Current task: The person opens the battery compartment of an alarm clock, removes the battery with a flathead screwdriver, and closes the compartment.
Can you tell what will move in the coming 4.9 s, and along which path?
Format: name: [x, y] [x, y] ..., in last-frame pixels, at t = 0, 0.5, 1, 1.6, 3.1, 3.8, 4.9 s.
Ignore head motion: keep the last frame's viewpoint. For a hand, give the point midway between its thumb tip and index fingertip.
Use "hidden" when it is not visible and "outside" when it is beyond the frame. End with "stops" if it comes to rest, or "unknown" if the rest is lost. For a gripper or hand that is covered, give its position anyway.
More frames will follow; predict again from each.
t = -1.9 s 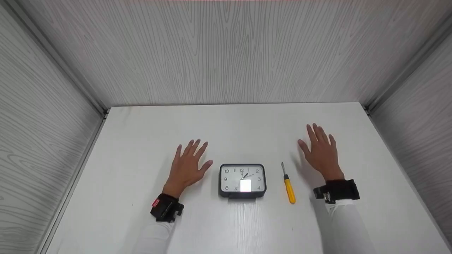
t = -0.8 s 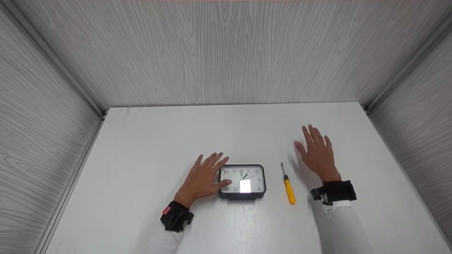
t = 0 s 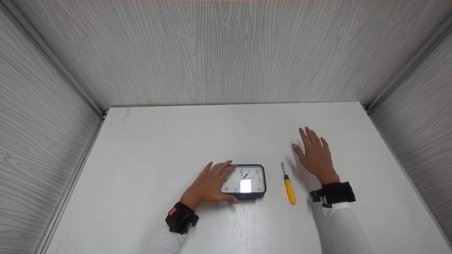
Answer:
black alarm clock: [242, 181] [242, 181] [243, 181] [243, 180] [249, 170] [250, 171] [256, 170]
left hand: [234, 179] [234, 178] [234, 178] [233, 177] [235, 170] [236, 171] [251, 167]
right hand: [294, 134] [291, 136] [291, 136] [283, 144] [259, 166] [259, 165] [255, 165]

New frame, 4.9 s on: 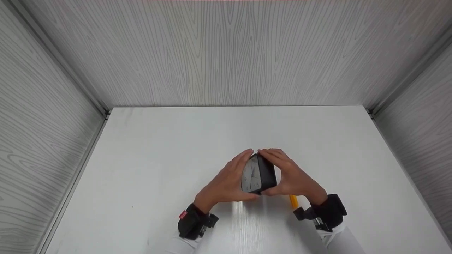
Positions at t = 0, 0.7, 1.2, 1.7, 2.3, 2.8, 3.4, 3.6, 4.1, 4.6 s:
black alarm clock: [258, 174] [257, 173] [253, 169] [255, 171] [256, 170] [255, 170] [254, 173] [254, 174] [253, 179] [250, 181]
left hand: [253, 170] [252, 170] [246, 167] [246, 169] [244, 169] [238, 168] [234, 169] [234, 169] [234, 173] [233, 176]

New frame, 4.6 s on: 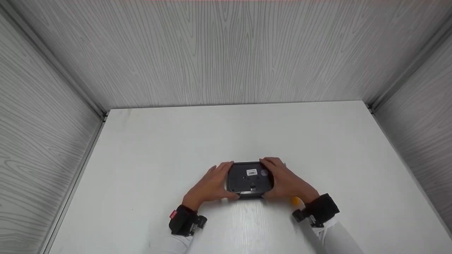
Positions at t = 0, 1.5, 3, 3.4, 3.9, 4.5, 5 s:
right hand: [258, 174] [255, 176] [248, 182] stops

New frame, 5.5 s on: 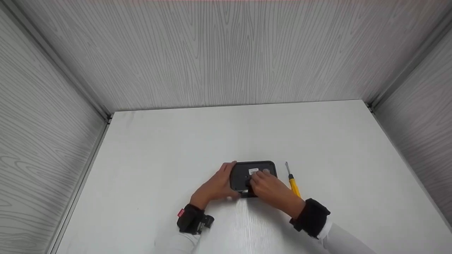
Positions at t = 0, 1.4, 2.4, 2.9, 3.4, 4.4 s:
black battery cover: [250, 181] [304, 169] [312, 175] hidden hidden [319, 175]
right hand: [254, 179] [305, 170] [313, 175] [298, 175] [291, 183] [294, 182]

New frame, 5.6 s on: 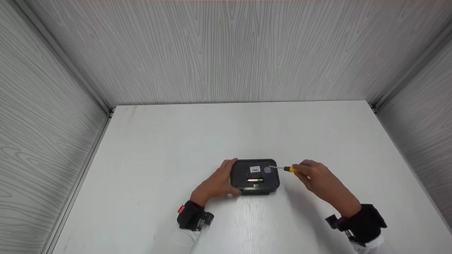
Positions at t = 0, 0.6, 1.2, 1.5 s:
yellow-handled screwdriver: [292, 169] [285, 173] [279, 173] [275, 173]
right hand: [290, 170] [283, 174] [276, 172] [274, 172]

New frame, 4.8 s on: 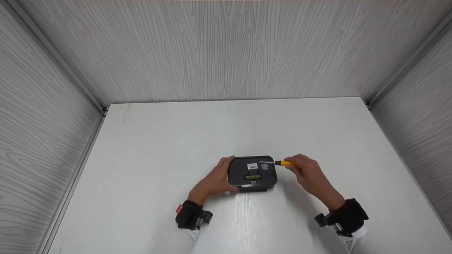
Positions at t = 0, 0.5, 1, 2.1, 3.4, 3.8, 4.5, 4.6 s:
yellow-handled screwdriver: [283, 163] [286, 159] [289, 156] [292, 157] [287, 176] stops
right hand: [281, 161] [286, 159] [288, 157] [289, 159] [285, 175] stops

